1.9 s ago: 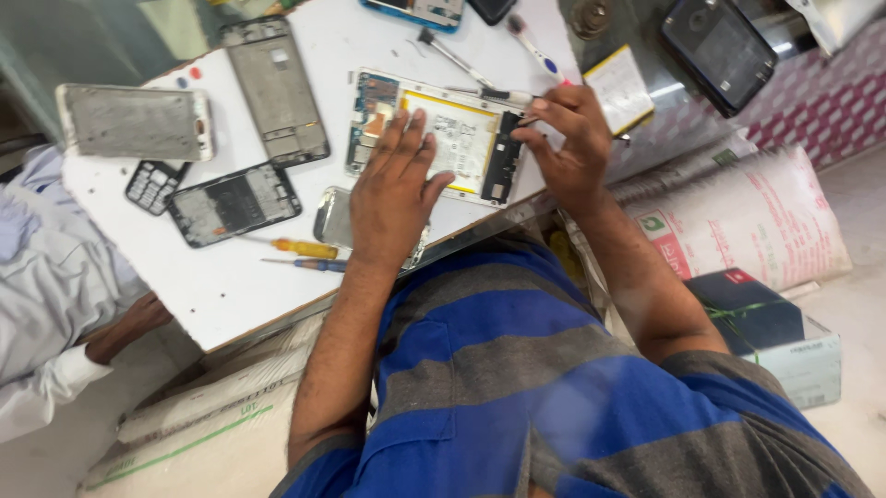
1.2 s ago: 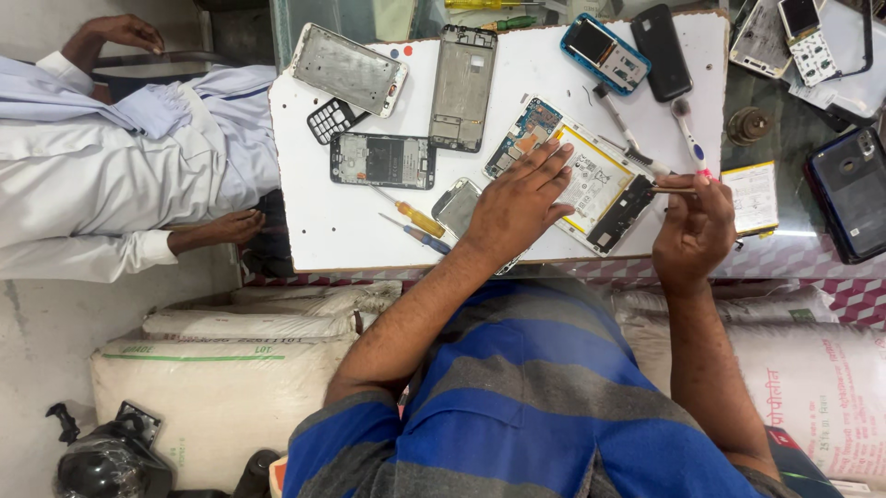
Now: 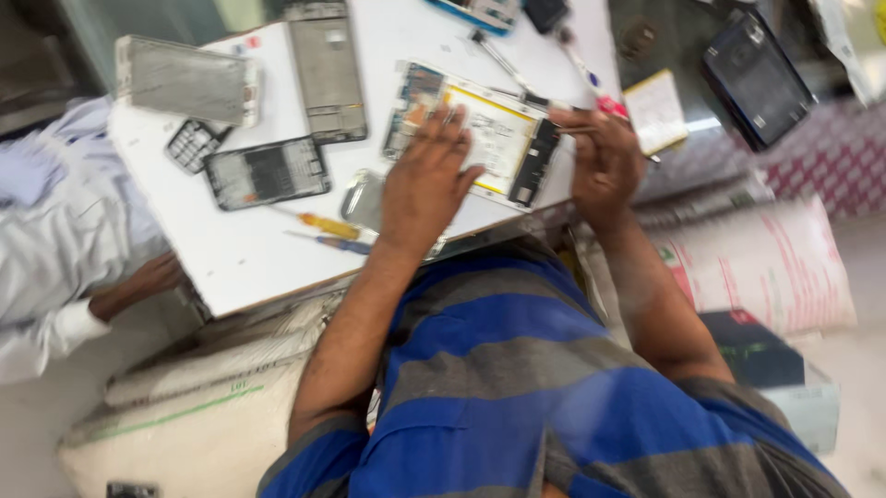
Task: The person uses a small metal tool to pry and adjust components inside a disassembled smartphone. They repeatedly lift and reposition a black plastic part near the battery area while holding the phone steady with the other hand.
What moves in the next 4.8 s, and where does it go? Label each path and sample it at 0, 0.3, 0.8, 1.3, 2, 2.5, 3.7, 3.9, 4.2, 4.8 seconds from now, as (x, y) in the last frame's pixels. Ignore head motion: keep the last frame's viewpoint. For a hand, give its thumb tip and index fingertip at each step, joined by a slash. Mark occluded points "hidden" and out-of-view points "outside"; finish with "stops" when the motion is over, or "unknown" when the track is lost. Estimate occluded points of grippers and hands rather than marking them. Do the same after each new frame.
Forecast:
thin copper-coloured precision screwdriver: (584, 129) (590, 124) (602, 139) (591, 151) (590, 132) (599, 128) (593, 109) (588, 110) (583, 113) (570, 115)
left hand: (481, 169)/(468, 136) (480, 167)/(465, 132) (537, 172)/(533, 139) (524, 172)/(520, 162) (447, 192)/(442, 188) (445, 189)/(442, 182) (469, 171)/(448, 120) stops
right hand: (578, 133)/(596, 111) (581, 127)/(615, 103) (596, 144)/(653, 112) (586, 159)/(640, 122) (583, 137)/(631, 102) (593, 131)/(643, 99) (583, 116)/(616, 94) (578, 117)/(613, 95) (568, 118)/(594, 101) (556, 117)/(577, 99)

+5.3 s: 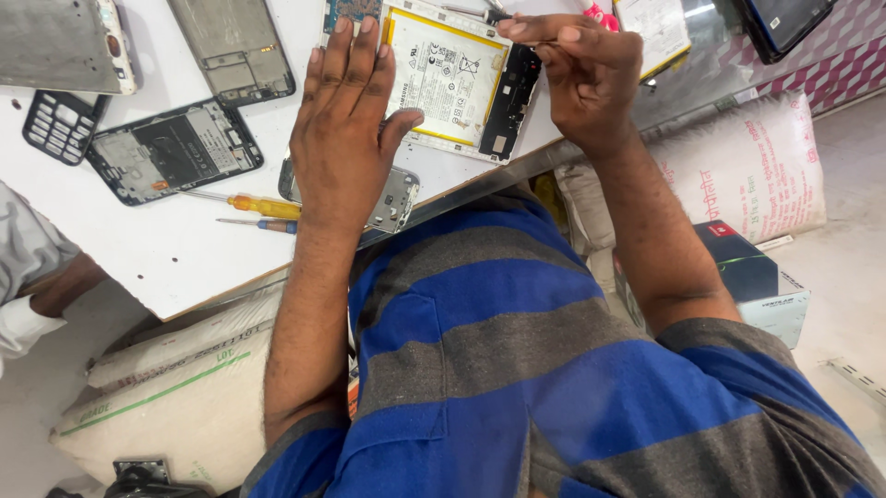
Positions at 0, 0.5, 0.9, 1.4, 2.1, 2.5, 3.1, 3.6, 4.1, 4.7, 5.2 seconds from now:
thin copper-coloured precision screwdriver: (558, 41) (564, 31) (547, 27) (558, 22) (551, 29) (564, 27) (561, 30) (565, 28) (566, 28) (590, 18) (576, 38)
left hand: (422, 118)/(389, 51) (423, 118)/(390, 49) (423, 117)/(390, 49) (423, 115)/(390, 46) (423, 114)/(390, 47) (422, 114)/(389, 47) (422, 113)/(388, 45) (421, 113)/(387, 45) (461, 101)/(445, 60) (519, 63)/(511, 31) (517, 78)/(506, 65)
right hand: (542, 47)/(570, 30) (559, 34)/(590, 10) (526, 49)/(557, 18) (529, 39)/(570, 2) (544, 33)/(561, 7) (537, 31)/outside (553, 38)/(574, 9) (558, 46)/(583, 14) (548, 50)/(579, 17) (587, 22)/outside (579, 41)/(633, 2)

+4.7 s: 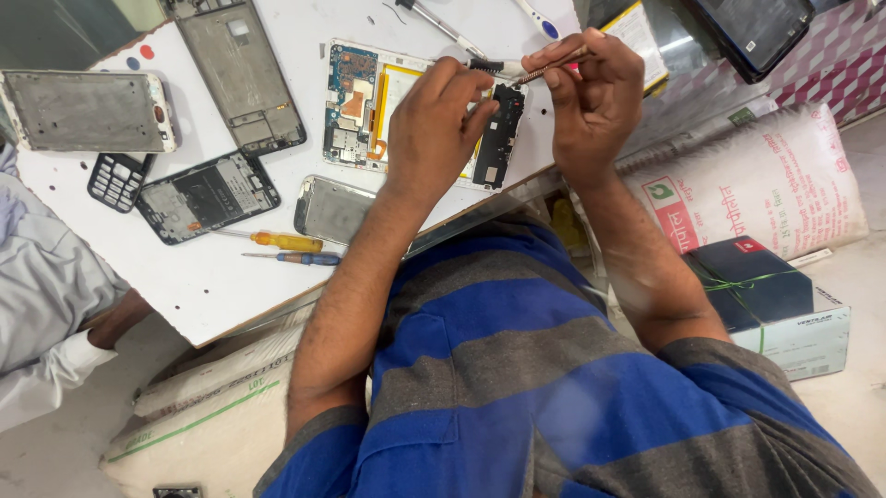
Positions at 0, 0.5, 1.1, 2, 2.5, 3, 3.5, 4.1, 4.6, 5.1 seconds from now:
thin copper-coloured precision screwdriver: (552, 66) (541, 84) (555, 84) (561, 89) (550, 95) (546, 96) (534, 111) (514, 115) (515, 118) (510, 137)
left hand: (498, 107)/(488, 82) (494, 121)/(482, 111) (393, 186)/(388, 169) (389, 188)/(376, 157) (413, 180)/(403, 119) (414, 179)/(405, 117) (412, 179)/(404, 120) (413, 176)/(403, 117) (404, 181)/(391, 123) (409, 187)/(398, 129)
right hand: (551, 70)/(589, 33) (545, 86)/(586, 52) (560, 83)/(604, 35) (564, 93)/(608, 51) (547, 103)/(582, 68) (543, 104)/(573, 72) (524, 118)/(544, 101) (519, 113)/(521, 97) (504, 112)/(518, 98) (516, 136)/(526, 120)

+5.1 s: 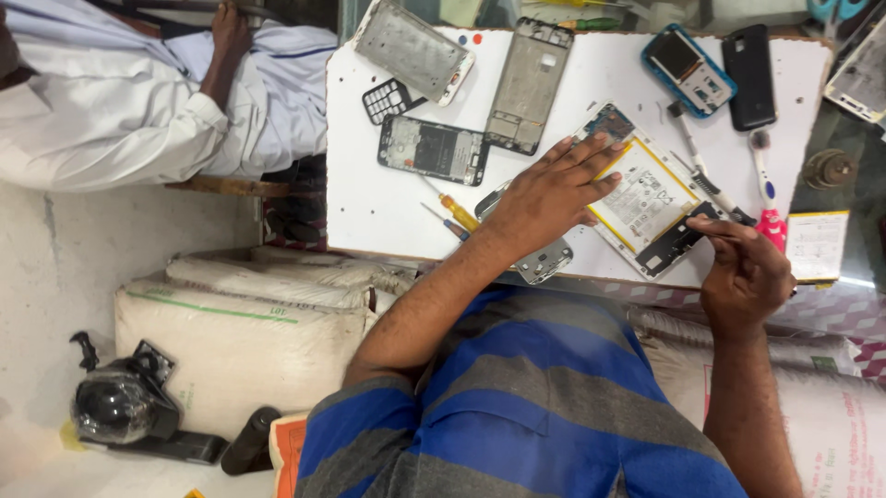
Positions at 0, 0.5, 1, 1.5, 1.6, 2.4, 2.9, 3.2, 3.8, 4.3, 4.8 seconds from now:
thin copper-coloured precision screwdriver: (720, 234) (730, 236) (749, 245) (746, 228) (747, 229) (742, 227) (742, 229) (763, 229) (724, 233) (720, 233) (758, 231)
left hand: (591, 225)/(618, 178) (589, 219)/(619, 174) (603, 224)/(634, 181) (601, 225)/(627, 179) (599, 225)/(625, 179) (602, 224)/(628, 178) (599, 223)/(627, 178) (598, 222)/(625, 178) (650, 244)/(655, 219) (633, 232)/(631, 221) (582, 225)/(582, 218)
right hand: (721, 236)/(751, 227) (724, 230)/(751, 224) (731, 238)/(764, 234) (716, 231)/(769, 213) (727, 224)/(767, 212) (719, 233)/(760, 220) (723, 225)/(763, 214) (756, 231)/(814, 214) (718, 241)/(778, 217) (713, 240)/(774, 214) (754, 234)/(819, 218)

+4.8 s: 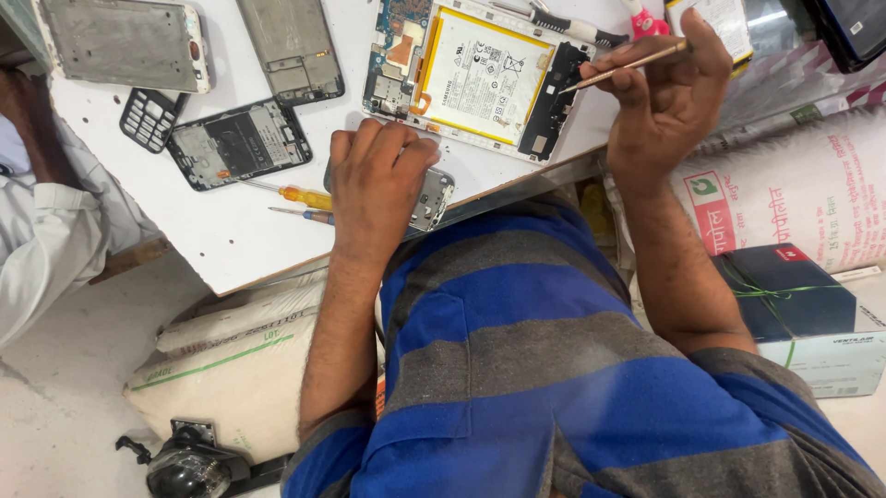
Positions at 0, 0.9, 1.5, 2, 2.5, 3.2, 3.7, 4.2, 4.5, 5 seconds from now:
thin copper-coloured precision screwdriver: (626, 66) (638, 67) (623, 83) (608, 94) (592, 106) (577, 108) (577, 112) (576, 117) (583, 111) (588, 105)
left hand: (436, 155)/(429, 150) (413, 139)/(397, 101) (472, 146)/(451, 67) (471, 144)/(450, 70) (469, 146)/(448, 68) (466, 147)/(445, 70) (460, 146)/(440, 69) (460, 146)/(443, 70) stops
right hand: (623, 73)/(687, 15) (626, 70)/(704, 18) (609, 93)/(659, 55) (596, 101)/(640, 69) (572, 108)/(612, 95) (585, 102)/(595, 89) (559, 131)/(586, 109) (582, 107)/(582, 108) (584, 110)/(595, 102) (585, 101)/(604, 93)

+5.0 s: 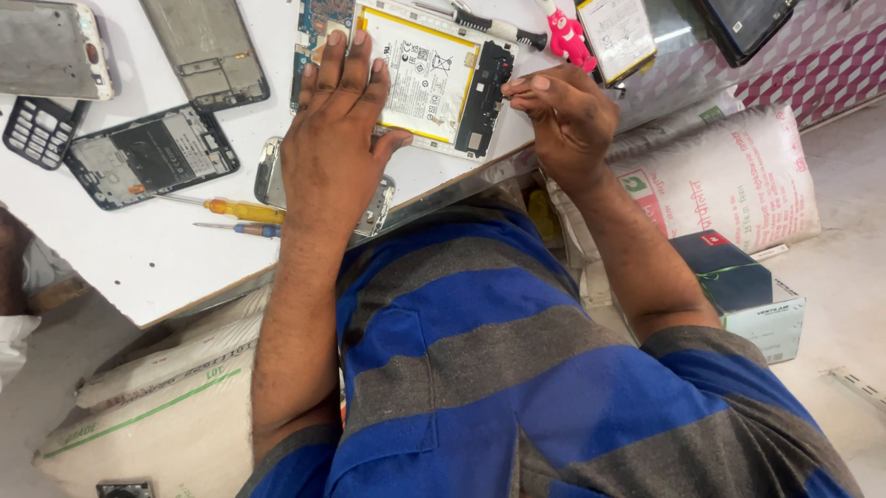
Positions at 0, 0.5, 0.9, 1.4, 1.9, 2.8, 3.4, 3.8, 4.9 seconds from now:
thin copper-coloured precision screwdriver: (523, 94) (518, 92) (524, 88) (525, 91) (519, 95) (520, 92) (515, 94) (549, 83) (553, 72)
left hand: (409, 142)/(387, 66) (410, 141)/(388, 67) (411, 144)/(387, 66) (412, 144)/(388, 66) (418, 137)/(398, 70) (495, 104)/(496, 73) (495, 106)/(499, 75) (501, 112)/(502, 80) (364, 159)/(362, 145)
right hand: (521, 92)/(536, 80) (500, 109)/(526, 81) (516, 99)/(535, 67) (513, 109)/(532, 76) (507, 109)/(527, 84) (506, 113)/(527, 86) (520, 99)/(525, 89) (555, 91)/(586, 55) (559, 74)/(599, 30)

